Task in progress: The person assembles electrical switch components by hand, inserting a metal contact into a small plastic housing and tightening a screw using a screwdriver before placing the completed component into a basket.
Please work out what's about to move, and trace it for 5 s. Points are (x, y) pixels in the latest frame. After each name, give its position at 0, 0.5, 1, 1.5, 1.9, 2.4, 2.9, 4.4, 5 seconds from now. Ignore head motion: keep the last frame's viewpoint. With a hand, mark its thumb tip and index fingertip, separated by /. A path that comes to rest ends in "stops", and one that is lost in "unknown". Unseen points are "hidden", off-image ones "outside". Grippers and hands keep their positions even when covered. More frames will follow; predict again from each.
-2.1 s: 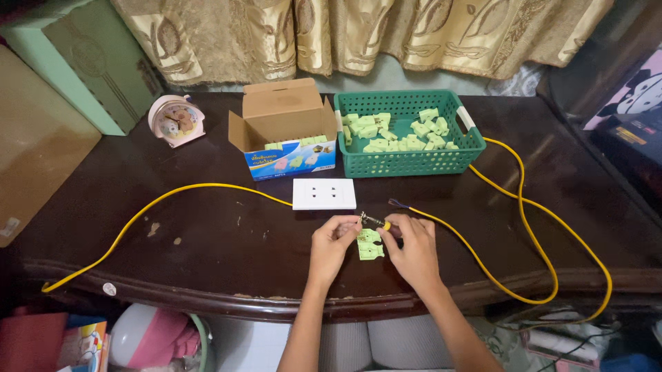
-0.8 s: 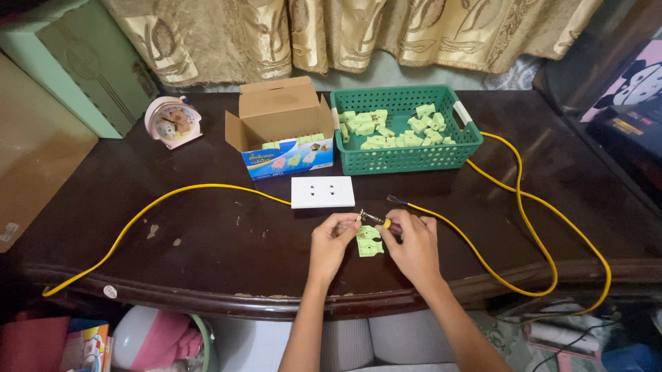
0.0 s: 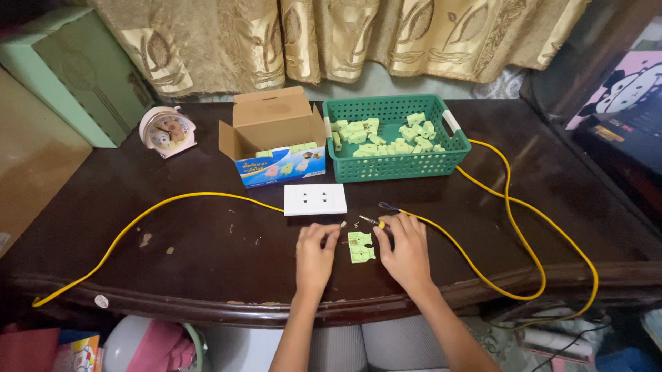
small metal plug prong: (350, 242) (350, 242) (351, 234) (353, 215) (354, 216) (349, 218) stops
left hand: (337, 234)/(340, 228) (343, 241)/(342, 241) (348, 234)/(348, 238) (352, 224)/(350, 218) (354, 224)/(350, 216) (352, 227)/(349, 220) (351, 229)/(348, 221) stops

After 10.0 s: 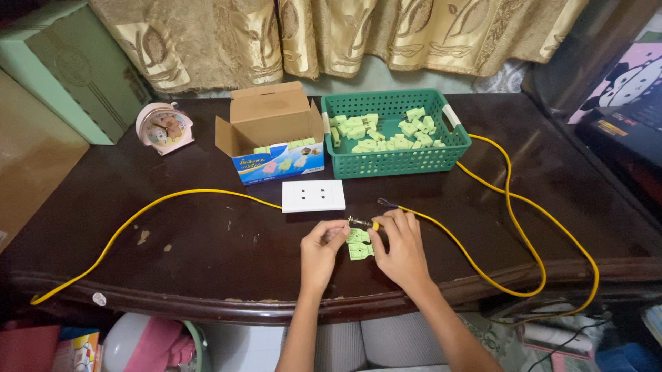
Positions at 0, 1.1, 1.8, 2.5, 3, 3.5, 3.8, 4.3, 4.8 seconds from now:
yellow and maroon screwdriver: (376, 226) (376, 225) (389, 219) (435, 202) (443, 206) stops
small metal plug prong: hidden hidden hidden (341, 215) hidden hidden hidden (335, 228) (336, 221)
left hand: (350, 231)/(349, 223) (349, 231)/(347, 223) (345, 227)/(343, 219) (340, 225)/(340, 221) (345, 226)/(341, 217) (350, 230)/(343, 213) (346, 231)/(340, 216) (330, 236)/(326, 231) (330, 225)/(326, 228)
right hand: (370, 231)/(373, 223) (371, 230)/(373, 222) (379, 223)/(386, 216) (424, 207)/(432, 197) (398, 219)/(399, 216) (387, 229)/(389, 226) (389, 228)/(390, 226) (390, 230)/(392, 229) (387, 232)/(387, 231)

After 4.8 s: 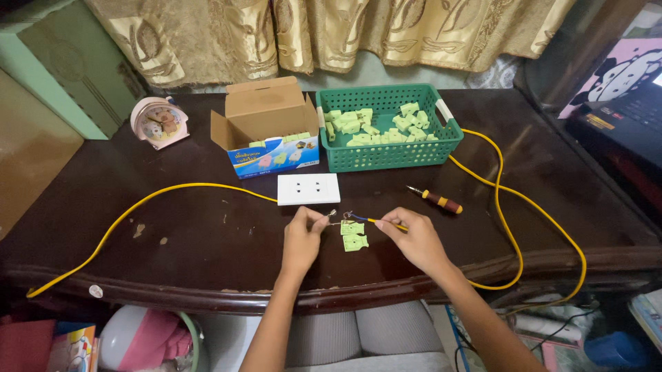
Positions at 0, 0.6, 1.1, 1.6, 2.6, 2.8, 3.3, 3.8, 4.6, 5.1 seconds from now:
light green plug housing half: (355, 243) (355, 243) (355, 243) (355, 243) (355, 243) (355, 243) (356, 245) (360, 251) (358, 245) (356, 225)
small metal plug prong: (331, 214) (339, 224) (338, 225) (343, 224) hidden hidden hidden (339, 224) (339, 224) hidden
left hand: (325, 218)/(321, 221) (338, 228)/(335, 216) (334, 226)/(332, 217) (338, 223)/(342, 224) (347, 235)/(350, 226) (347, 235)/(349, 225) (348, 238)/(346, 225) (356, 259)/(354, 253) (356, 255)/(356, 235) (353, 234)/(352, 226)

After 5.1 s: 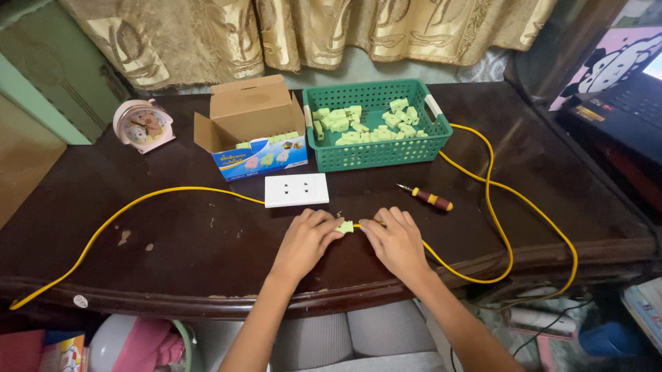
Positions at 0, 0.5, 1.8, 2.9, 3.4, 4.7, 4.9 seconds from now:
light green plug housing half: (344, 228) (342, 227) (360, 213) (342, 215) (338, 202) stops
light green plug housing half: (344, 225) (342, 225) (358, 210) (341, 213) (334, 201) stops
small metal plug prong: hidden hidden (350, 202) (334, 200) hidden hidden hidden
small metal plug prong: hidden hidden (347, 206) (329, 205) hidden hidden hidden
left hand: (342, 235)/(341, 227) (338, 238)/(339, 225) (339, 227)/(337, 223) (338, 218)/(335, 213) (342, 210)/(337, 201) (333, 209)/(333, 203) (332, 209)/(333, 203)
right hand: (362, 228)/(363, 227) (361, 229)/(363, 227) (358, 220)/(365, 217) (346, 221)/(341, 218) (341, 229)/(338, 203) (340, 208)/(343, 207) (340, 206)/(342, 204)

